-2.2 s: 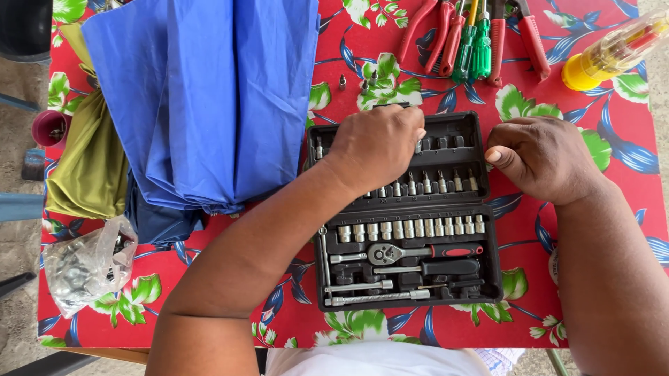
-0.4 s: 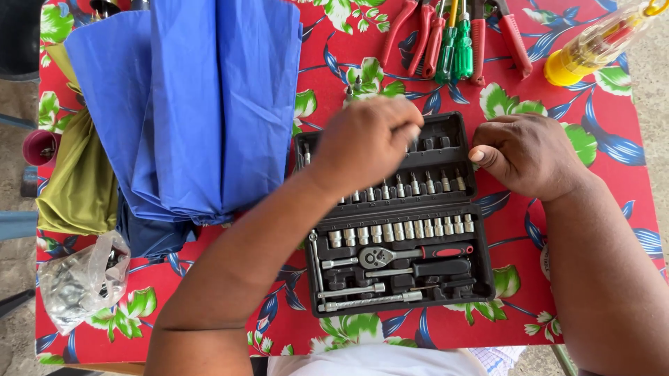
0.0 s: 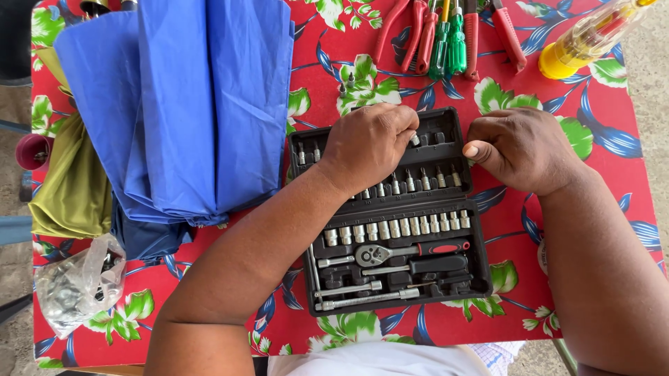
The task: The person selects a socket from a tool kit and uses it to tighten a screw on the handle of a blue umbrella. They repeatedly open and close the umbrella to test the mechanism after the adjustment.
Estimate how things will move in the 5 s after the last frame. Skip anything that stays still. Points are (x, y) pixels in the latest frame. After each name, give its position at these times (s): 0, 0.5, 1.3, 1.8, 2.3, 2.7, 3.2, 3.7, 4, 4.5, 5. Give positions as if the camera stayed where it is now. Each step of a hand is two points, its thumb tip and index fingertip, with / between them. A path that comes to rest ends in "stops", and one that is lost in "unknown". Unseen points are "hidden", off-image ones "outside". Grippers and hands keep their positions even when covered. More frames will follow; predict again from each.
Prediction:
silver bit socket: (342, 89) (342, 89) (342, 89) (338, 89) (381, 102) (428, 143) (434, 141) (437, 154) stops
silver bit socket: (351, 79) (351, 79) (351, 79) (351, 79) (351, 79) (351, 79) (351, 79) (351, 79) (371, 91) (408, 112) (452, 138)
left hand: (414, 130)/(414, 126) (410, 148)/(418, 140) (397, 144)/(427, 127) (332, 81)/(342, 63) (380, 93)/(379, 87) (431, 131)/(431, 125) (415, 141)/(433, 133) (397, 116)/(416, 109) (343, 82)/(356, 77) (411, 144)/(449, 131) (424, 157)/(453, 125)

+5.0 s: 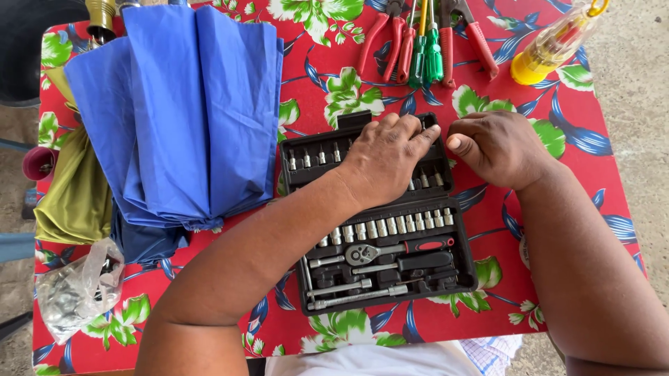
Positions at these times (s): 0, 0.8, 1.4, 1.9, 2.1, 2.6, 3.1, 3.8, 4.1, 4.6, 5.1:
black socket tool case: (376, 211) (376, 211) (376, 211) (381, 203) (378, 184) (375, 183) (369, 220) (372, 218) (374, 220) (373, 216) (374, 209)
silver bit socket: (431, 136) (432, 136) (422, 151) (422, 151) (422, 151) (422, 151) hidden hidden hidden hidden hidden
left hand: (409, 157)/(435, 126) (409, 148)/(431, 135) (304, 132)/(301, 115) (287, 140)/(284, 123) (276, 121)/(275, 99) (260, 123)/(275, 121) (289, 225)/(301, 190) (343, 264)/(355, 176) (345, 258)/(354, 174) (353, 262)/(351, 172) (347, 247)/(357, 162)
right hand: (448, 140)/(454, 142) (446, 138)/(456, 140) (448, 135)/(464, 144) (454, 128)/(466, 146) (470, 114)/(469, 126) (557, 113)/(497, 129) (528, 115)/(476, 142) (377, 282)/(361, 190) (377, 268)/(362, 195) (391, 237)/(382, 173) (397, 219)/(396, 166)

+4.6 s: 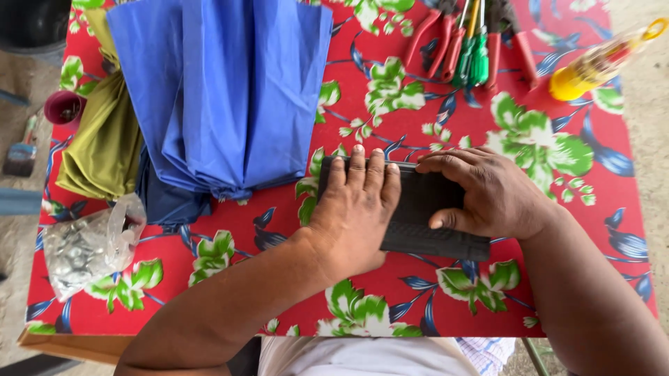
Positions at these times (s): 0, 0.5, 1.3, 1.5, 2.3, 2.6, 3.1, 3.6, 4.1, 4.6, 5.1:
black socket tool case: (408, 207) (410, 202) (411, 194) (408, 191) (464, 183) (545, 174) (554, 186) (568, 204) stops
bright blue umbrella: (222, 89) (222, 89) (222, 89) (222, 89) (222, 89) (222, 89) (265, 85) (368, 125) (402, 83) (490, 112) outside
left hand: (378, 252)/(390, 162) (373, 236)/(396, 154) (391, 234)/(399, 146) (404, 237)/(396, 144) (405, 237)/(425, 166) (401, 190)/(420, 138) (266, 123)/(261, 113) (332, 137)/(317, 112) (273, 132)/(251, 91) (273, 127)/(266, 90) (361, 120)/(366, 126)
right hand: (427, 228)/(422, 166) (430, 212)/(434, 162) (413, 251)/(420, 159) (386, 249)/(405, 146) (486, 231)/(489, 134) (533, 220)/(563, 142) (534, 210)/(562, 161) (382, 232)/(397, 140) (444, 153)/(460, 98) (620, 90)/(637, 60) (401, 132)/(386, 124)

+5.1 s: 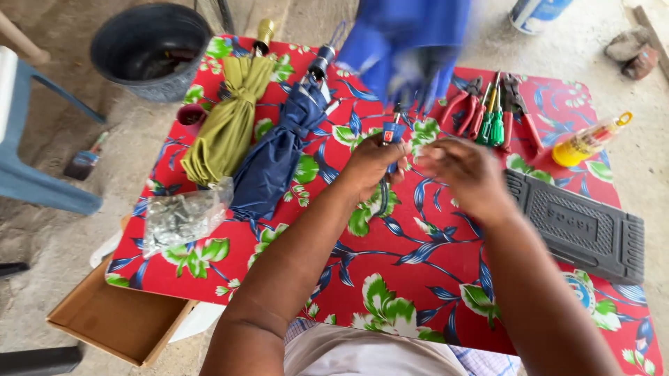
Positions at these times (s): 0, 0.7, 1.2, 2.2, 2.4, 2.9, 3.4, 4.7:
bright blue umbrella: (408, 42) (384, 47) (398, 47) (369, 65) (367, 67) (378, 67) (376, 68) (350, 73)
left hand: (408, 146)/(409, 152) (411, 151)/(411, 132) (411, 148)/(410, 128) (388, 127)/(388, 119) (389, 128)/(386, 114) (389, 129)/(385, 111) (384, 130)/(386, 106) (364, 117)/(368, 120)
right hand: (438, 155)/(426, 151) (398, 132)/(387, 120) (402, 130)/(390, 116) (412, 121)/(398, 122) (413, 122)/(400, 118) (401, 138)/(396, 108) (393, 143)/(395, 104) (385, 148)/(385, 123)

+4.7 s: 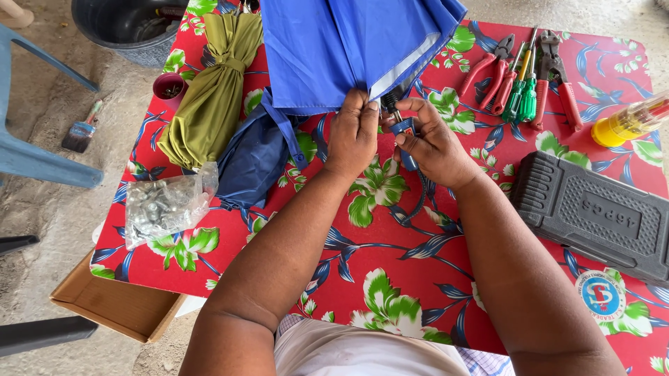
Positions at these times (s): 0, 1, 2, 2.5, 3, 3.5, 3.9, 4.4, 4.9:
bright blue umbrella: (355, 47) (376, 33) (392, 29) (383, 13) (383, 15) (395, 14) (372, 29) (363, 39) (360, 42)
left hand: (373, 102)/(378, 105) (401, 122)/(393, 116) (399, 112)/(418, 94) (395, 72)/(415, 72) (396, 60)/(413, 62) (402, 60)/(421, 63) (392, 54)/(414, 62) (373, 62)/(381, 70) (393, 70)/(396, 77)
right hand: (398, 139)/(397, 108) (427, 111)/(404, 122) (436, 112)/(406, 123) (424, 106)/(392, 116) (408, 92)/(398, 110) (419, 93)/(401, 107) (410, 105)/(403, 111) (416, 101)/(411, 119) (419, 105)/(409, 116)

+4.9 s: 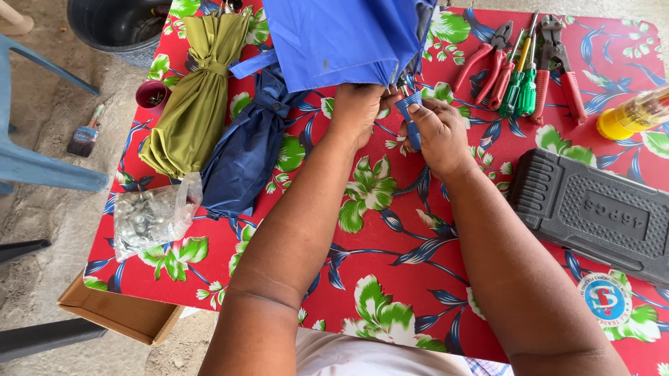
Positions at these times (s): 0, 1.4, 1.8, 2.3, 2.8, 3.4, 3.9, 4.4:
bright blue umbrella: (350, 40) (351, 47) (351, 49) (362, 43) (366, 43) (339, 34) (384, 43) (390, 40)
left hand: (388, 67)/(391, 75) (392, 71)/(410, 74) (389, 71)/(407, 68) (392, 73)/(412, 72) (393, 73)/(414, 75) (372, 60)/(392, 54) (401, 77)/(421, 78) (406, 76)/(426, 81)
right hand: (415, 106)/(405, 116) (418, 108)/(403, 117) (416, 109)/(399, 117) (418, 111)/(398, 115) (417, 111)/(399, 118) (404, 115)/(393, 123) (420, 104)/(403, 111) (422, 105)/(404, 111)

